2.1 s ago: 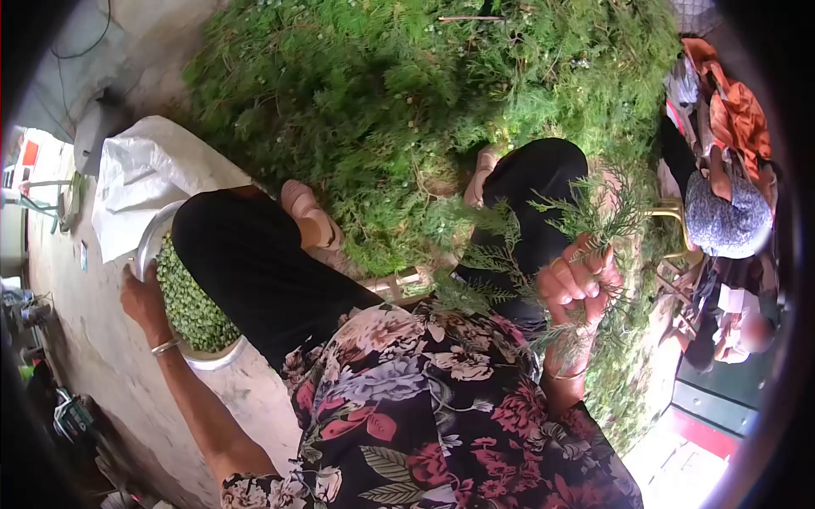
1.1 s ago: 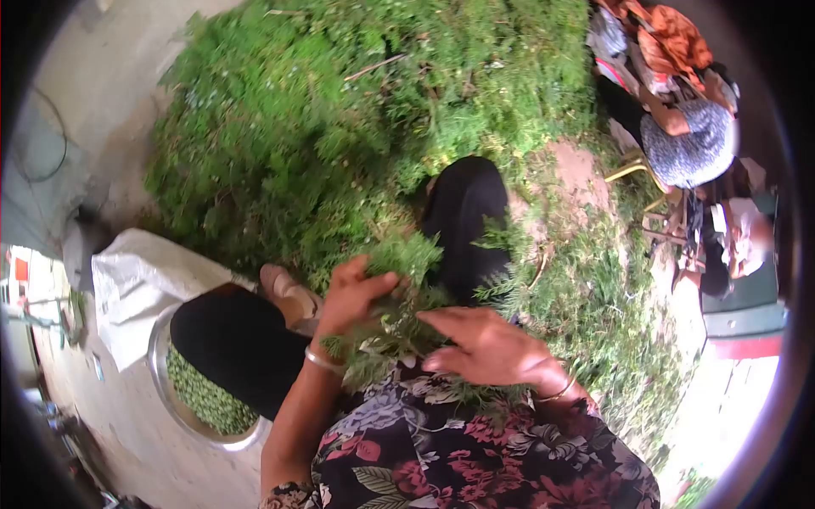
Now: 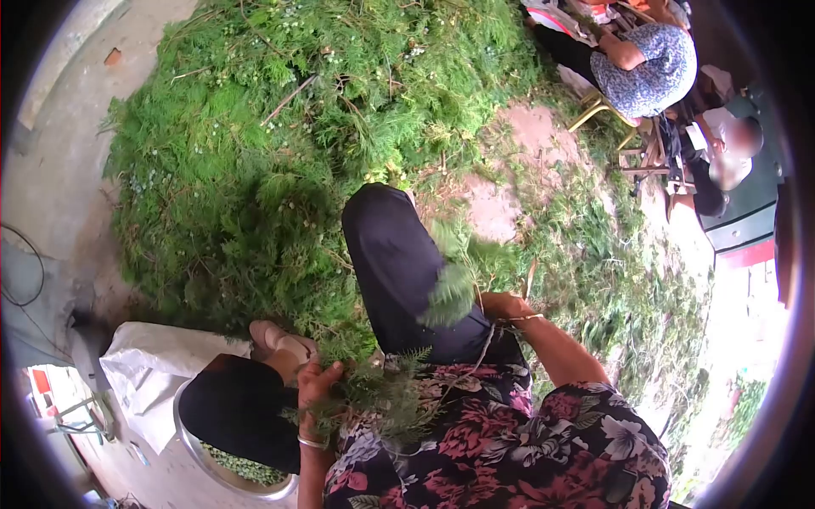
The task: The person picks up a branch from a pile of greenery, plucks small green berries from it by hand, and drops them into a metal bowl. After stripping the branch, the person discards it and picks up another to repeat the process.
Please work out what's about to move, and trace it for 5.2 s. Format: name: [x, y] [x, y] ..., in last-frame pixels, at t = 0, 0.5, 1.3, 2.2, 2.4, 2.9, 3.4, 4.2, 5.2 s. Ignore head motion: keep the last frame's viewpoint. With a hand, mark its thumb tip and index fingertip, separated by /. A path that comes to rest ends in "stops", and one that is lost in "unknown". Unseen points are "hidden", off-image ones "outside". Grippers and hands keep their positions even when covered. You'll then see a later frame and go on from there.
large forked cypress branch: [433, 344] [428, 347] [419, 193] [358, 315] [351, 331] [355, 335] [350, 343] [386, 318] [399, 320]
left hand: [340, 364]/[342, 356] [342, 371]/[346, 362] [311, 354]/[323, 334] [314, 329]/[327, 319] [308, 345]/[313, 322] [340, 353]/[361, 344] [378, 366]/[379, 344] [386, 370]/[385, 353] [415, 374]/[420, 345]
right hand: [482, 314]/[480, 310] [497, 320]/[487, 314] [531, 274]/[521, 222] [534, 311]/[527, 257] [603, 394]/[533, 328] [502, 374]/[479, 349] [389, 358]/[376, 347] [413, 335]/[405, 316] [306, 281]/[312, 289]

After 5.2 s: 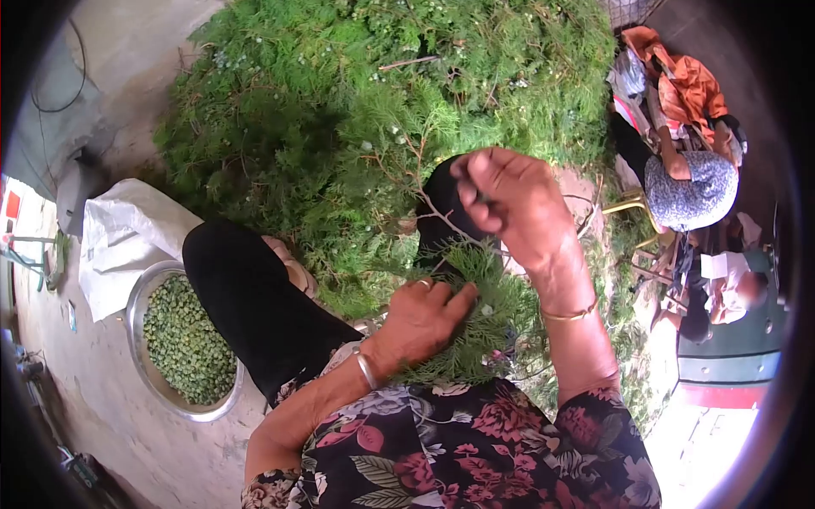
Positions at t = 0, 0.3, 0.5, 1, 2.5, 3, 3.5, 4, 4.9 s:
large forked cypress branch: [465, 261] [465, 266] [466, 269] [460, 263] [446, 224] [460, 225] [455, 236] [453, 235] [457, 244]
left hand: [453, 317]/[474, 288] [448, 309]/[462, 280] [441, 304]/[459, 274] [454, 318]/[464, 295] [434, 229]/[409, 197] [468, 235]/[457, 230] [454, 231]/[445, 210] [445, 239]/[436, 225] [417, 249]/[410, 258]
right hand: [472, 164]/[461, 177] [472, 312]/[489, 286] [483, 313]/[494, 294] [552, 193]/[540, 185] [468, 263]/[466, 263] [471, 257]/[479, 247] [450, 242]/[454, 243] [450, 248]/[456, 248] [472, 242]/[475, 243]

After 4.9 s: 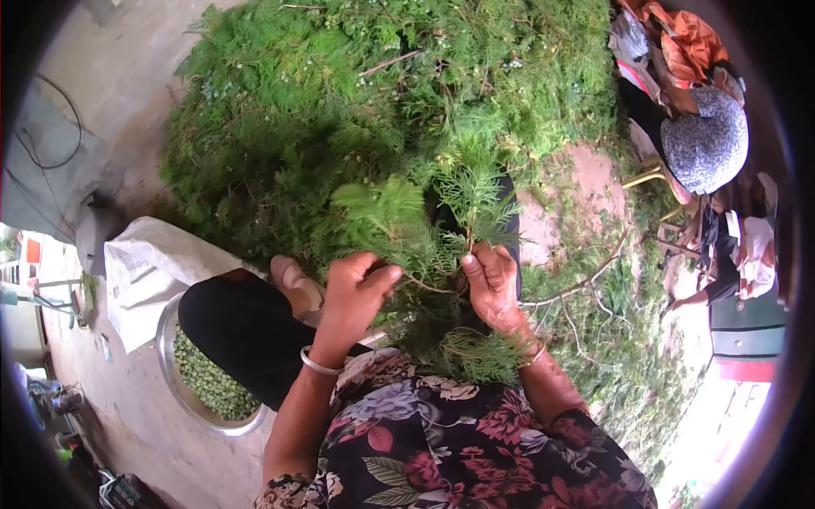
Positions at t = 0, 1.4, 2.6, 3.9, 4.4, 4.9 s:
large forked cypress branch: [446, 261] [448, 255] [439, 259] [461, 269] [526, 283] [511, 269]
left hand: [402, 271]/[397, 280] [408, 255]/[399, 243] [390, 266]/[387, 265] [166, 335]/[158, 333] [164, 343]/[166, 340] [453, 292]/[458, 261]
right hand: [462, 256]/[466, 256] [453, 263]/[458, 261] [467, 256]/[470, 258] [501, 238]/[487, 250] [568, 226]/[527, 216] [518, 232]/[501, 218]

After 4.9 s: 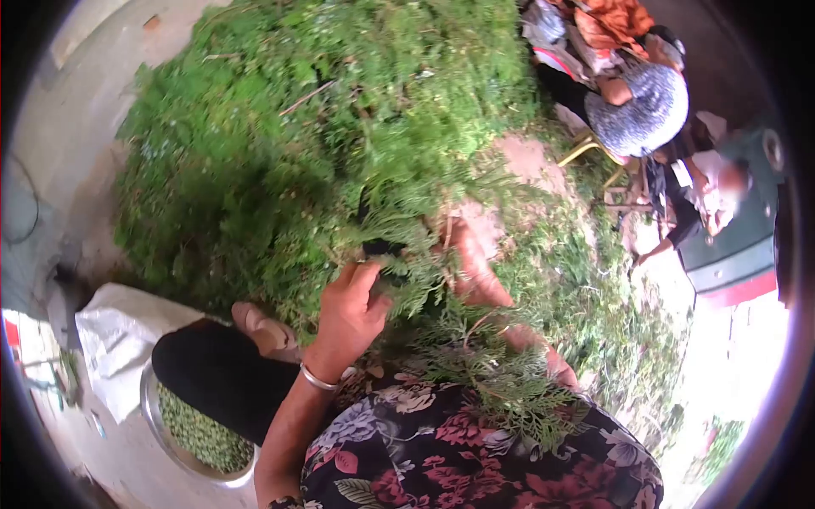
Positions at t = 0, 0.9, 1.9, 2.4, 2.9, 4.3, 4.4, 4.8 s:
large forked cypress branch: [439, 261] [433, 259] [420, 269] [448, 254] [433, 272] [358, 301] [358, 302] [365, 306]
left hand: [388, 294]/[385, 263] [390, 290]/[396, 262] [328, 285]/[333, 279] [349, 306]/[348, 300] [300, 305]/[311, 295] [157, 428]/[157, 420] [157, 430]/[149, 423] [401, 382]/[394, 355]
right hand: [439, 226]/[421, 217] [439, 229]/[417, 226] [455, 204]/[436, 207] [382, 283]/[389, 237] [335, 283]/[345, 282] [332, 269]/[335, 280] [333, 264]/[336, 275] [329, 261]/[334, 272]

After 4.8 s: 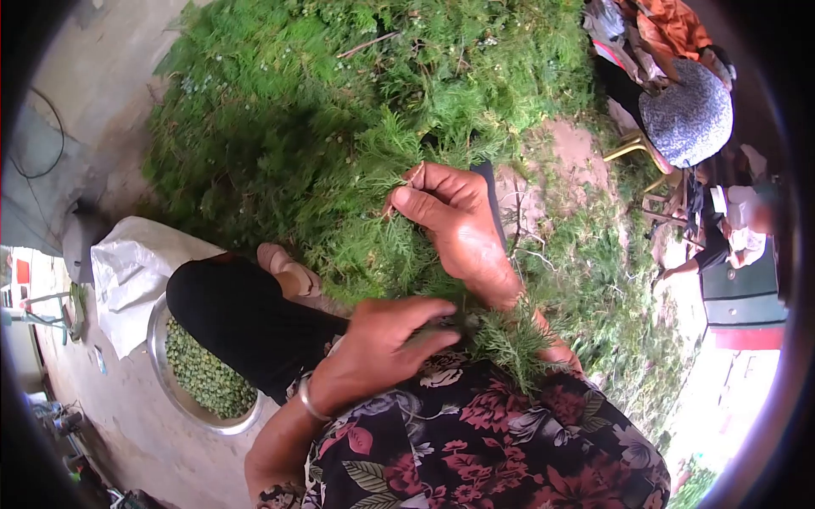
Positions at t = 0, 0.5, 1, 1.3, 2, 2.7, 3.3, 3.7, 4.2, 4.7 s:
large forked cypress branch: [427, 248] [447, 256] [440, 235] [429, 228] [419, 228] [415, 221] [424, 219] [436, 224] [436, 220] [478, 261]
small green berries: hidden hidden hidden [389, 313] [172, 338] hidden hidden hidden hidden hidden
left hand: [449, 339]/[447, 308] [423, 310]/[413, 293] [389, 298]/[381, 287] [372, 290]/[385, 285] [156, 336]/[165, 319] [152, 366]/[161, 363] [177, 363]/[179, 355] [170, 365]/[172, 360] [401, 262]/[413, 233] [432, 234]/[446, 227]
right hand: [395, 192]/[398, 206] [395, 239]/[394, 225] [411, 310]/[413, 303] [413, 299]/[408, 289] [434, 241]/[430, 244] [423, 262]/[429, 269] [405, 282]/[411, 272] [398, 295]/[401, 280] [400, 315]/[387, 298] [416, 329]/[409, 317]

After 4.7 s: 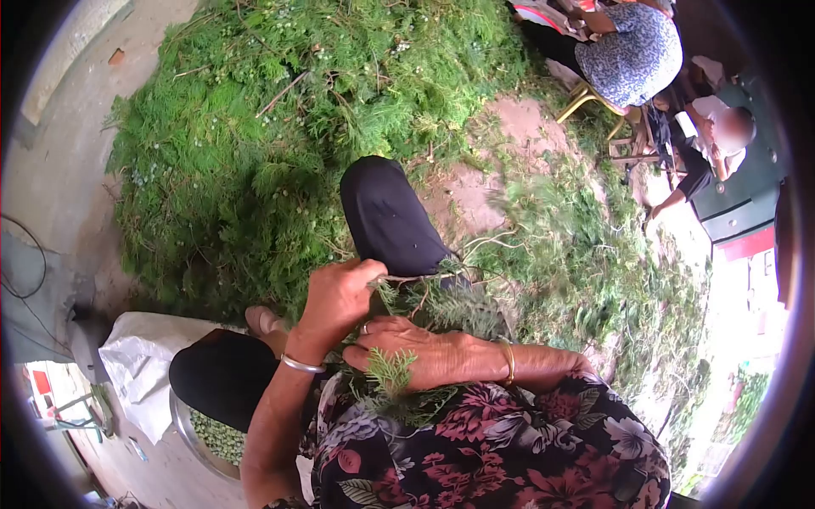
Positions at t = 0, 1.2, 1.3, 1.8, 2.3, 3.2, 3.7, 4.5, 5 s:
large forked cypress branch: [420, 293] [352, 269] [351, 269] [346, 185] [486, 110] hidden hidden hidden hidden
small cypress branch with curved stem: hidden hidden hidden hidden hidden [342, 262] [342, 262] [282, 212] [248, 189]
left hand: [368, 280]/[380, 269] [265, 293]/[287, 280] [269, 295]/[291, 282] [278, 265]/[279, 242] [226, 304]/[238, 296] [263, 309]/[269, 309] [305, 244]/[308, 244] [243, 194]/[249, 191] [185, 153]/[198, 150]
right hand: [378, 371]/[369, 362] [428, 255]/[423, 239] [431, 251]/[429, 240] [492, 151]/[482, 149] [534, 146]/[526, 142] [588, 242]/[588, 251] [269, 118]/[274, 120] [281, 132]/[284, 139] [248, 165]/[249, 168]

